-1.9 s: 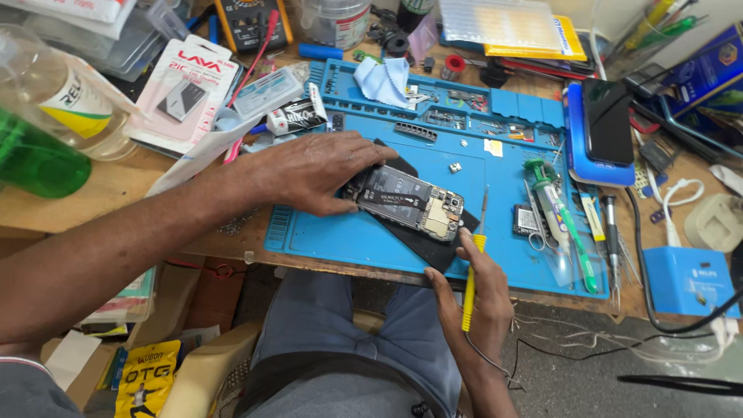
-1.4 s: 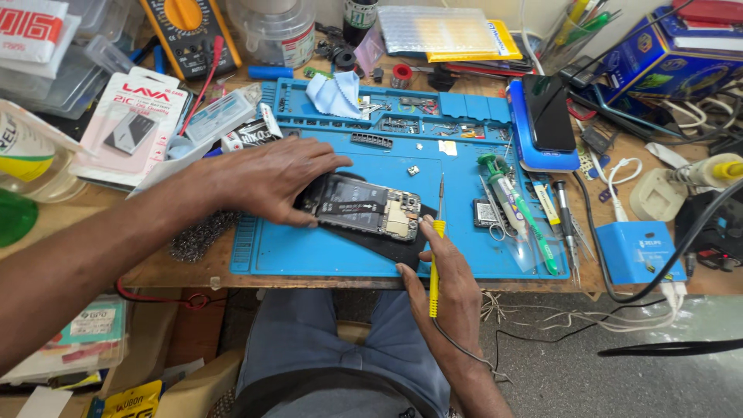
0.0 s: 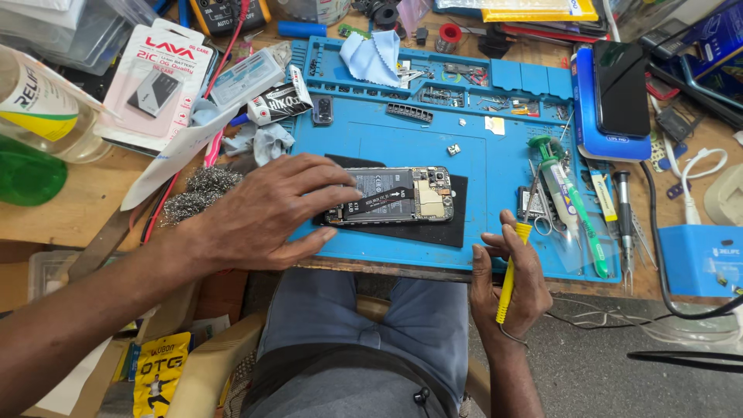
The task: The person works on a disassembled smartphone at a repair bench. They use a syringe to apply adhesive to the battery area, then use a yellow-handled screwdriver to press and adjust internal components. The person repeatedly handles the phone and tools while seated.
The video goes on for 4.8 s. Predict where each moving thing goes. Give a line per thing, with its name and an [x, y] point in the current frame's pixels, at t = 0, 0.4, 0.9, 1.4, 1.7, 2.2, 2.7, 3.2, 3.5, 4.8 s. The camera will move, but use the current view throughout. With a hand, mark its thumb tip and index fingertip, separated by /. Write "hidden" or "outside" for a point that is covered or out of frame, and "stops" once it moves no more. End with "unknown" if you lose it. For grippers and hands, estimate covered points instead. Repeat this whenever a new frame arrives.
yellow-handled soldering iron: [512, 262] [511, 265] [510, 269] [518, 270] [508, 269] [509, 270] [501, 276] [539, 262] [640, 294] [488, 275]
left hand: [327, 235]/[354, 191] [372, 232]/[410, 196] [375, 236]/[407, 202] [378, 230]/[404, 203] [375, 231]/[406, 203] [373, 230]/[405, 203] [377, 231]/[408, 201] [379, 232]/[410, 201] [380, 242]/[400, 206] [390, 239]/[410, 204]
right hand: [478, 246]/[507, 226] [480, 246]/[506, 230] [479, 249]/[504, 234] [504, 273]/[518, 234] [489, 254]/[505, 238] [488, 252]/[501, 240] [480, 253]/[491, 244] [522, 239]/[530, 228] [632, 277]/[633, 266] [462, 246]/[470, 239]

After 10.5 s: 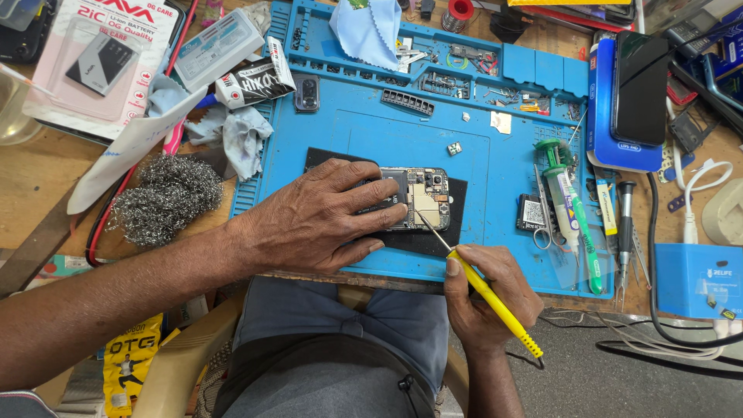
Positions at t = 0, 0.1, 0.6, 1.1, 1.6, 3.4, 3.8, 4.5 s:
disassembled smartphone: [387, 199] [387, 199] [387, 198] [386, 200] [385, 199] [427, 181] [427, 181] [378, 192]
yellow-handled soldering iron: [481, 286] [481, 286] [482, 285] [483, 286] [482, 285] outside outside hidden
right hand: [455, 254]/[465, 248] [456, 254]/[465, 248] [455, 254]/[464, 248] [457, 254]/[466, 249] [456, 254]/[466, 249] outside outside [461, 301]/[504, 269]

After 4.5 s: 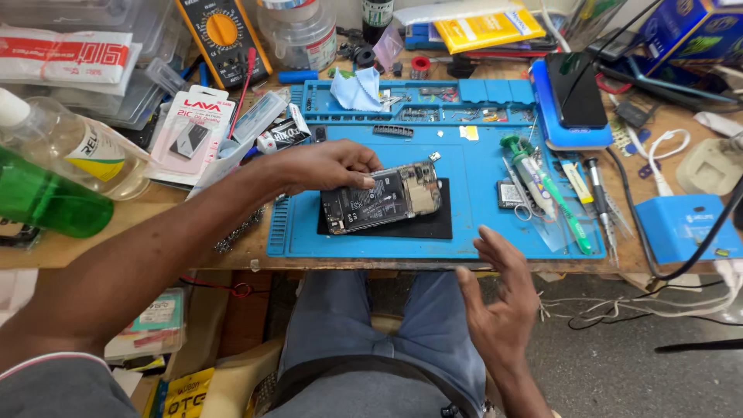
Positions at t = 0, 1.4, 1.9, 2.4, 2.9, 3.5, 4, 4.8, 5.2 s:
disassembled smartphone: [381, 199] [398, 193] [398, 193] [397, 195] [396, 194] [395, 195] [395, 197] [396, 197] [406, 200]
left hand: [374, 185]/[382, 183] [392, 179]/[392, 158] [393, 188]/[389, 157] [392, 185]/[390, 155] [389, 191]/[387, 156] [386, 193]/[386, 154] [391, 193]/[382, 153] [394, 187]/[385, 150] [409, 198]/[395, 153]
right hand: [460, 270]/[488, 234] [423, 228]/[435, 185] [424, 230]/[433, 185] [416, 242]/[432, 185] [433, 239]/[436, 187] [430, 235]/[435, 188] [427, 234]/[432, 188] [429, 213]/[444, 170] [427, 181]/[444, 137]

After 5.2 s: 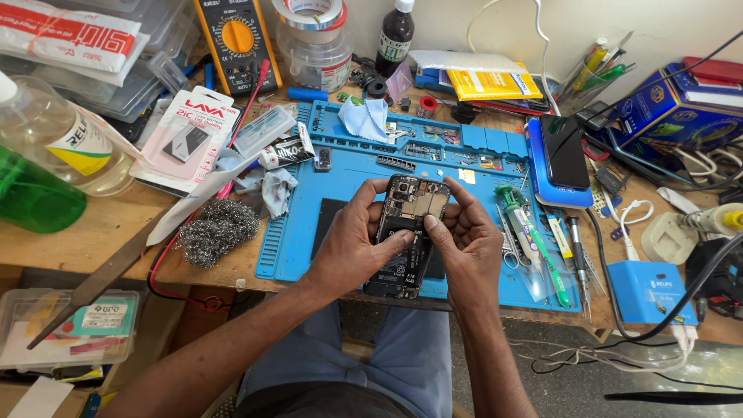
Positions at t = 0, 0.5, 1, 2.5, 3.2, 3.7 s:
disassembled smartphone: [406, 237] [408, 242] [410, 245] [415, 245] stops
right hand: [428, 220]/[447, 180] [427, 223]/[450, 182] [429, 227]/[451, 187] [438, 229]/[448, 205] [442, 232]/[449, 209] [442, 225]/[448, 207]

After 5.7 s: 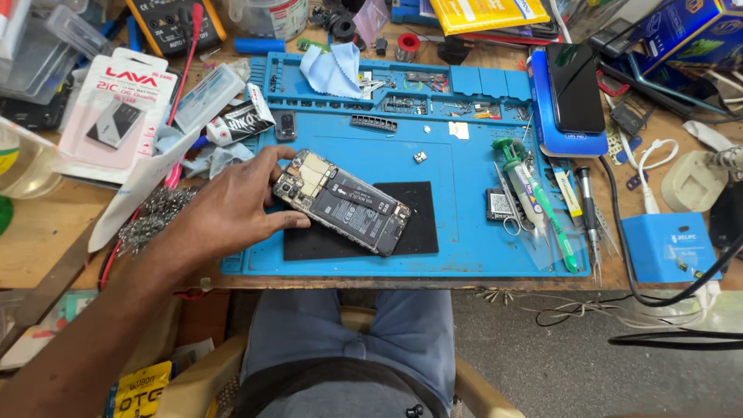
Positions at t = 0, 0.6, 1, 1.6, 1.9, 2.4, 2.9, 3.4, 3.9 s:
disassembled smartphone: [342, 203] [349, 204] [351, 209] [355, 212] [354, 212] [353, 218] [353, 219] [353, 220] [361, 217]
left hand: [307, 223]/[288, 152] [329, 233]/[320, 173] [352, 245]/[369, 195] [360, 258]/[384, 200] [367, 261]/[391, 201] [376, 262]/[395, 200] [378, 264]/[403, 202] [379, 260]/[387, 193] [374, 237]/[382, 164]
right hand: [655, 259]/[678, 239] [423, 219]/[425, 209] [422, 219]/[425, 215] [417, 222]/[422, 214] [417, 222]/[421, 213] [418, 222]/[422, 211] [428, 220]/[423, 208] [486, 205]/[483, 190] [619, 217]/[616, 200]

